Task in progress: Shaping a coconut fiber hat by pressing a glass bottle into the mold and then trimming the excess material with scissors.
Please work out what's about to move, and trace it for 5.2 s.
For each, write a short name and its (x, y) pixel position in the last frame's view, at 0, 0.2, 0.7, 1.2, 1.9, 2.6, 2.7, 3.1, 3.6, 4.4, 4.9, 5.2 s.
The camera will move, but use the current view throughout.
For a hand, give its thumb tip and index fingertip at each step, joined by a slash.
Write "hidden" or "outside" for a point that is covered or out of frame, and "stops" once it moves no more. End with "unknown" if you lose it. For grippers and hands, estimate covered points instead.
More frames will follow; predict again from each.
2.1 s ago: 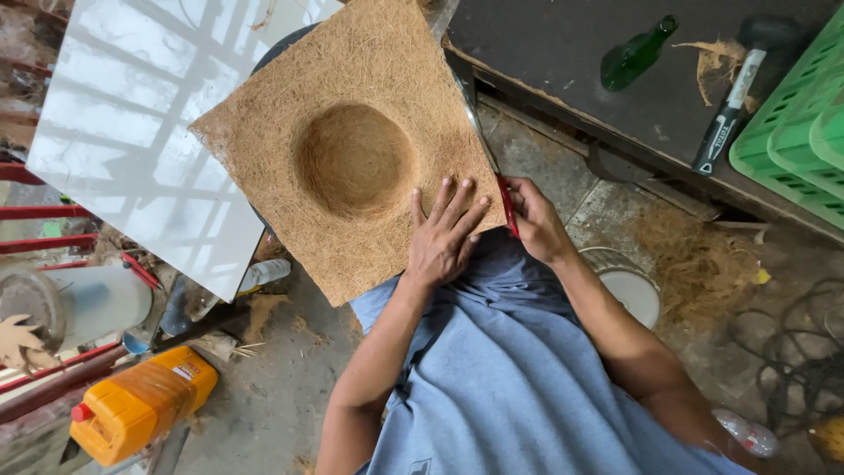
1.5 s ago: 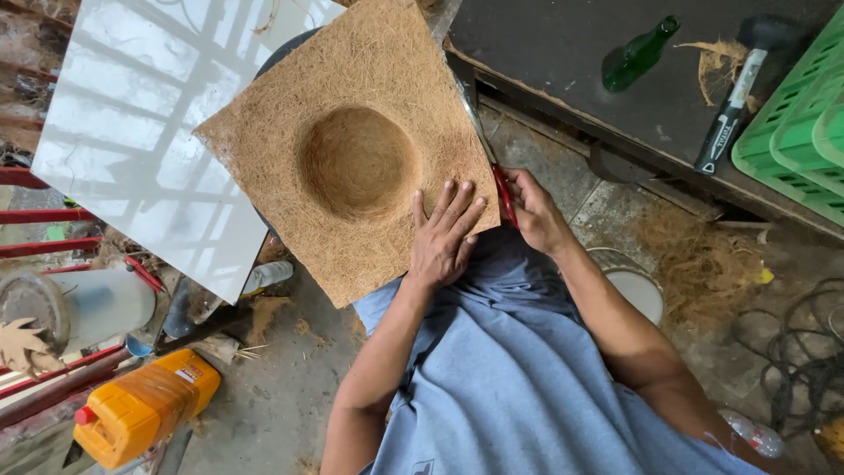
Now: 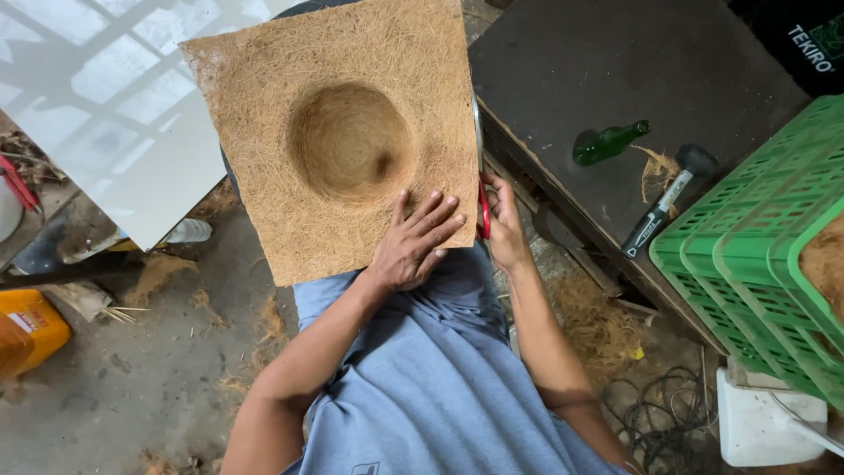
square coconut fiber hat: (348, 141) (347, 141) (354, 140) (358, 141) (368, 140) (358, 163) (358, 168) (360, 170) (365, 175) (361, 164) (374, 161) (369, 163)
red-handled scissors: (480, 174) (479, 173) (478, 165) (476, 164) (474, 153) (475, 163) (476, 169) (478, 171) (480, 179) (477, 173) (489, 187) (492, 188)
left hand: (445, 254)/(465, 218) (443, 253)/(463, 217) (444, 254)/(463, 216) (444, 256)/(461, 218) (439, 259)/(451, 211) (424, 220)/(416, 185) (425, 226)/(417, 192) (425, 229)/(418, 196) (426, 237)/(418, 203) (416, 145)/(414, 127) (453, 25)/(443, 41) (446, 25)/(443, 31)
right hand: (473, 204)/(479, 169) (473, 207)/(478, 175) (471, 205)/(478, 177) (471, 207)/(479, 176) (472, 200)/(476, 168) (467, 205)/(476, 183) (467, 211)/(476, 188) (468, 213)/(477, 191) (473, 220)/(480, 200) (476, 219)/(480, 198) (484, 236)/(493, 209) (494, 233)/(495, 207)

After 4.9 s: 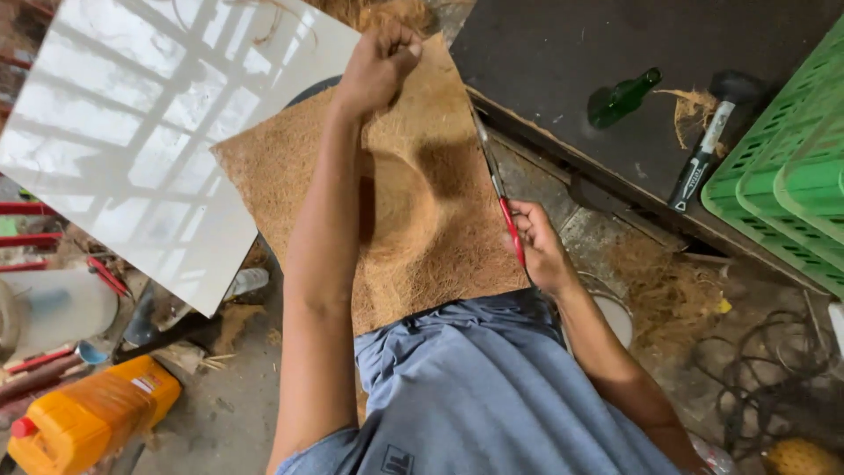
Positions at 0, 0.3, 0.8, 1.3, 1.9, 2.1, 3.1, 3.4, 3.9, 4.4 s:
square coconut fiber hat: (376, 198) (372, 201) (367, 201) (364, 202) (363, 209) (365, 209) (367, 209) (360, 211) (345, 204) (346, 201)
red-handled scissors: (498, 189) (500, 190) (528, 207) (540, 152) (633, 82) (674, 70) (477, 71) (486, 73) (564, 147) (493, 148)
long thin coconut fiber strip: hidden hidden hidden hidden (542, 130) (596, 96) hidden hidden hidden hidden
left hand: (417, 49)/(411, 68) (411, 50)/(408, 58) (429, 58)/(420, 36) (459, 172)/(438, 138) (494, 284)/(475, 238) (492, 289)/(473, 240) (398, 326)/(422, 316) (390, 307)/(390, 317) (221, 242)/(242, 234) (202, 240)/(218, 230)
right hand: (504, 240)/(508, 209) (512, 235)/(509, 208) (539, 251)/(536, 223) (511, 205)/(546, 163) (585, 136)/(644, 96) (608, 126)/(673, 90) (477, 122)/(490, 79) (478, 138)/(499, 85) (563, 192)/(563, 153) (488, 193)/(501, 160)

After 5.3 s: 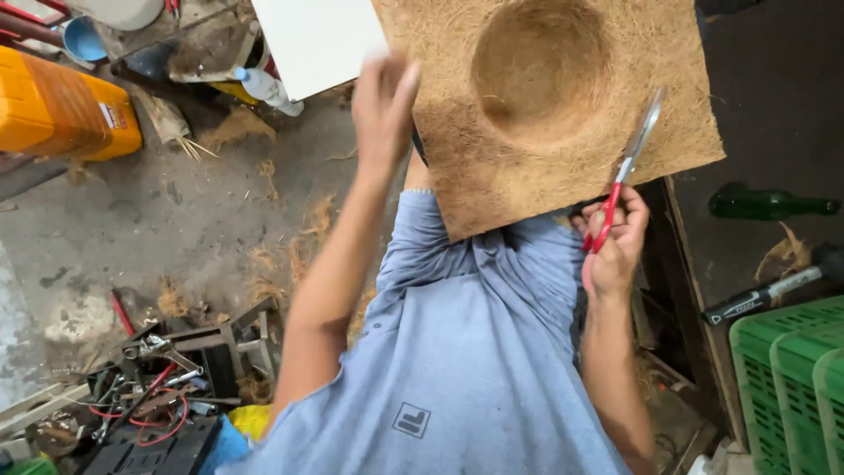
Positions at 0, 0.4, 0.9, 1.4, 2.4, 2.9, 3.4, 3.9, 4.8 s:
square coconut fiber hat: (541, 69) (522, 71) (525, 75) (540, 78) outside outside outside stops
red-handled scissors: (624, 172) (627, 157) (625, 165) (550, 246) (543, 266) (444, 181) (435, 159) (431, 153) (429, 155)
round black mold: (419, 145) (419, 145) (419, 145) (419, 145) (320, 33) outside outside stops
left hand: (423, 67)/(419, 54) (427, 189)/(413, 173) (433, 189)/(427, 181) (422, 196)/(409, 175) (372, 71)/(374, 42) (337, 1)/outside (360, 83)/(363, 89) (394, 108)/(397, 113) (389, 109)/(394, 111)
right hand: (598, 211)/(623, 189) (613, 193)/(629, 173) (609, 197)/(626, 178) (543, 294)/(572, 246) (557, 316)/(548, 259) (460, 231)/(456, 185) (455, 204)/(447, 161) (449, 201)/(441, 156) (447, 203)/(439, 158)

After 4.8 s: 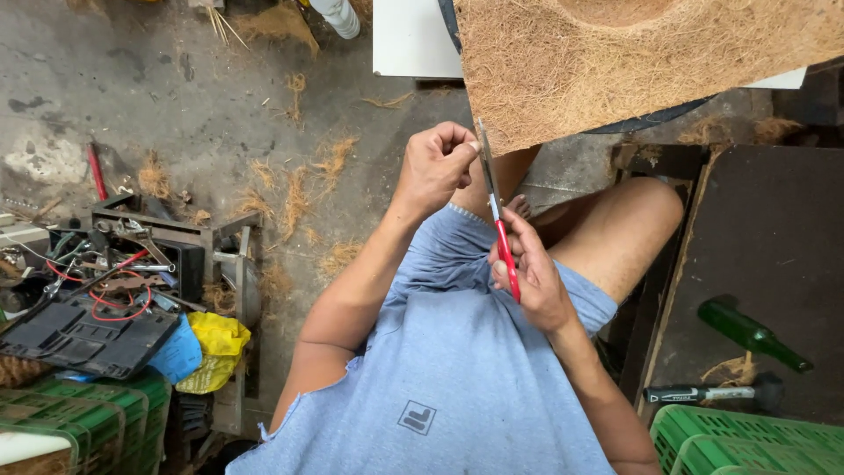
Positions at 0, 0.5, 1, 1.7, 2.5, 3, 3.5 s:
left hand: (475, 147)/(478, 150) (473, 148)/(478, 150) (471, 148)/(477, 150) (471, 149)/(476, 151) (450, 51)/(441, 60) unknown

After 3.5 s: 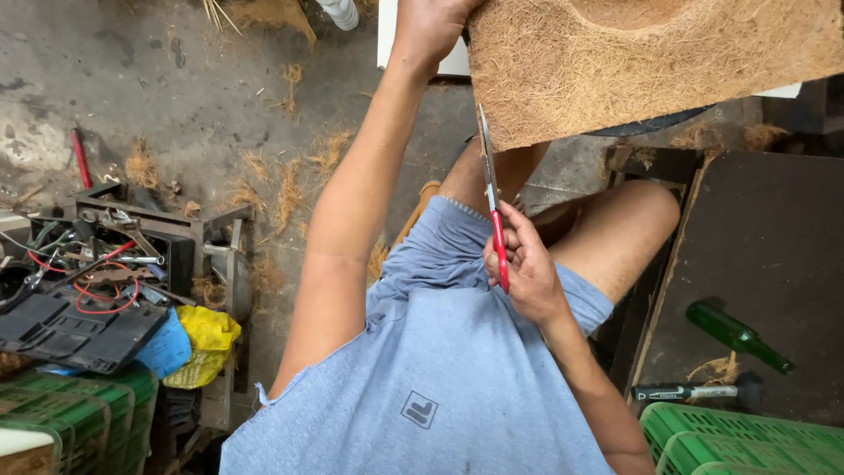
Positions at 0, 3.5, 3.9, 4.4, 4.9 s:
square coconut fiber hat: (636, 13) hidden outside stops
red-handled scissors: (492, 199) (478, 168) (484, 201) (496, 210) (498, 227)
short coconut fiber sliver: hidden hidden (456, 92) (419, 127) (389, 157)
right hand: (486, 256)/(501, 204) (481, 222)/(485, 174) (493, 251)/(493, 203) (504, 264)/(502, 212) (500, 281)/(503, 230)

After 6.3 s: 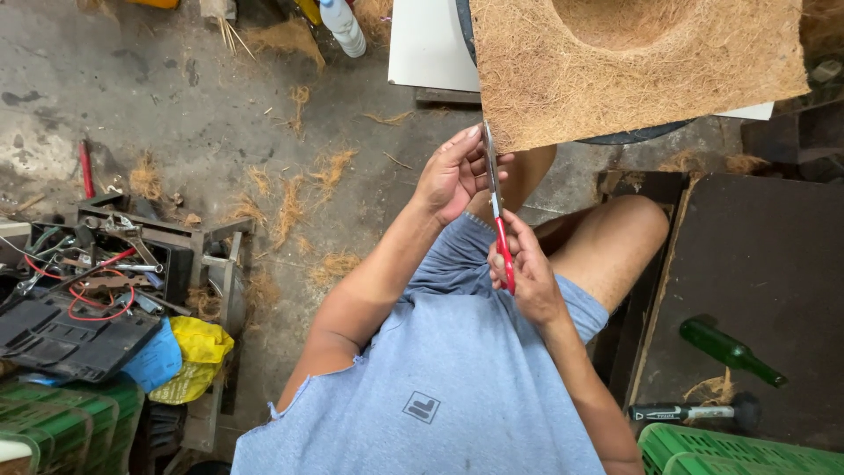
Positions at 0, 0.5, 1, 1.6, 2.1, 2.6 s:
left hand: (477, 135)/(490, 127) (473, 132)/(490, 127) (463, 126)/(489, 128) (482, 86)/(477, 101) (487, 90)/(477, 107) (488, 91)/(477, 103)

